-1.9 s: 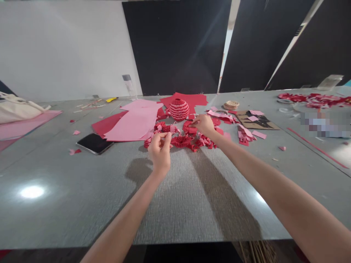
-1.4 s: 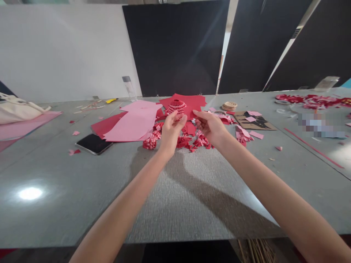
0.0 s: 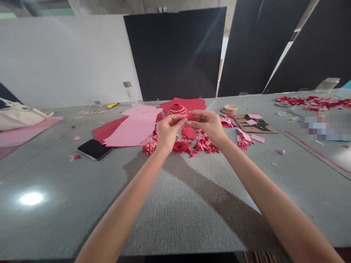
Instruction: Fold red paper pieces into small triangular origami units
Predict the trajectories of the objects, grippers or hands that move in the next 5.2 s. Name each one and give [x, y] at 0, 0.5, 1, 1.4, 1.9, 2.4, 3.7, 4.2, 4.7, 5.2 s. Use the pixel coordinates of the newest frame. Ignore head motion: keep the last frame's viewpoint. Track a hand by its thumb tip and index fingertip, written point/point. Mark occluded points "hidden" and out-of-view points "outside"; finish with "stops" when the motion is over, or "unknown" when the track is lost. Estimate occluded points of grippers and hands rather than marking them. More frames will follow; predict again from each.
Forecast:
right hand: [187, 122]/[188, 114] [189, 118]/[191, 115] [190, 119]/[190, 115] [189, 118]/[190, 117] [188, 118]/[191, 119] [184, 125]/[187, 122] [189, 124]/[185, 119] [188, 123]/[187, 121] [187, 121]/[187, 119] [184, 123]/[184, 120]

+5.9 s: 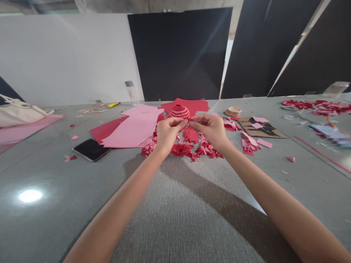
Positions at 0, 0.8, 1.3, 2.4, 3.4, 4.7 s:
left hand: [189, 121]/[187, 122] [185, 125]/[185, 129] [189, 121]/[188, 126] [192, 125]/[194, 126] [192, 122]/[193, 124] [192, 124]/[193, 121]
right hand: [189, 123]/[191, 121] [187, 129]/[187, 128] [191, 123]/[194, 122] [193, 124]/[185, 126] [193, 123]/[193, 119] [194, 124]/[195, 121]

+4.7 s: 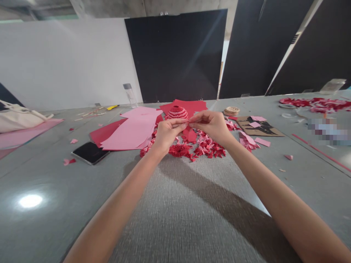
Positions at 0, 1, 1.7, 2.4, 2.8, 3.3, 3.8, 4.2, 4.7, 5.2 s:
left hand: [188, 125]/[189, 122] [188, 124]/[187, 121] [190, 126]/[187, 124] [189, 127]/[185, 126] [184, 127]/[183, 127] [189, 125]/[185, 124] [193, 131]/[187, 124] [192, 130]/[187, 125] [190, 127]/[190, 128] [188, 125]/[188, 128]
right hand: [189, 125]/[191, 121] [190, 124]/[190, 124] [189, 122]/[192, 118] [192, 116]/[198, 115] [190, 123]/[194, 119] [190, 124]/[192, 121] stops

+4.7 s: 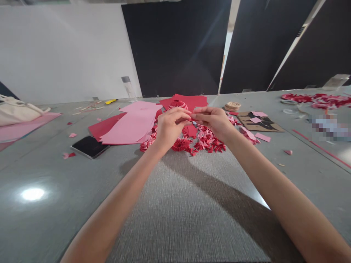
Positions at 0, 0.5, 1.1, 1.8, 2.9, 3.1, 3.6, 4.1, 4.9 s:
left hand: [191, 121]/[192, 121] [189, 118]/[189, 121] [188, 116]/[185, 112] [187, 116]/[184, 113] [190, 118]/[187, 114] [187, 115]/[184, 111] [187, 115]/[185, 111] [191, 118]/[190, 114] [188, 116]/[188, 115]
right hand: [193, 116]/[195, 114] [191, 117]/[193, 114] [189, 118]/[192, 115] [186, 123]/[189, 119] [190, 123]/[192, 117] [189, 119]/[192, 117] [196, 116]/[191, 119] [190, 116]/[194, 111] [195, 117]/[189, 117]

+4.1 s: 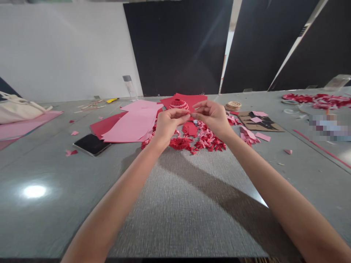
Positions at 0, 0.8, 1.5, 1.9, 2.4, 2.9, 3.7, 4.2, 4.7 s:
small red paper piece: [191, 116] [189, 114] [190, 116] [190, 118] [190, 120] [202, 136] hidden hidden hidden
small red paper piece: hidden hidden hidden hidden hidden hidden [188, 133] [185, 126] [180, 113]
left hand: [192, 117]/[191, 112] [189, 114]/[188, 114] [191, 116]/[189, 114] [191, 119]/[192, 120] [192, 118]/[190, 120] [183, 111]/[184, 111] [180, 109]/[181, 110] [181, 114]/[183, 113] [189, 120]/[187, 111]
right hand: [191, 114]/[195, 110] [195, 116]/[190, 116] [190, 123]/[190, 117] [188, 123]/[189, 117] [189, 124]/[189, 119] [206, 137]/[202, 138] [194, 135]/[190, 138] unknown

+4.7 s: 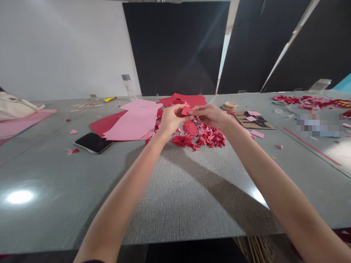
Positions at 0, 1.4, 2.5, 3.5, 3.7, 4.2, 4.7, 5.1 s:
left hand: [195, 117]/[192, 109] [188, 113]/[187, 110] [188, 110]/[184, 105] [189, 112]/[190, 110] [192, 113]/[188, 108] [190, 115]/[190, 109] [190, 113]/[190, 110] [189, 110]/[191, 105]

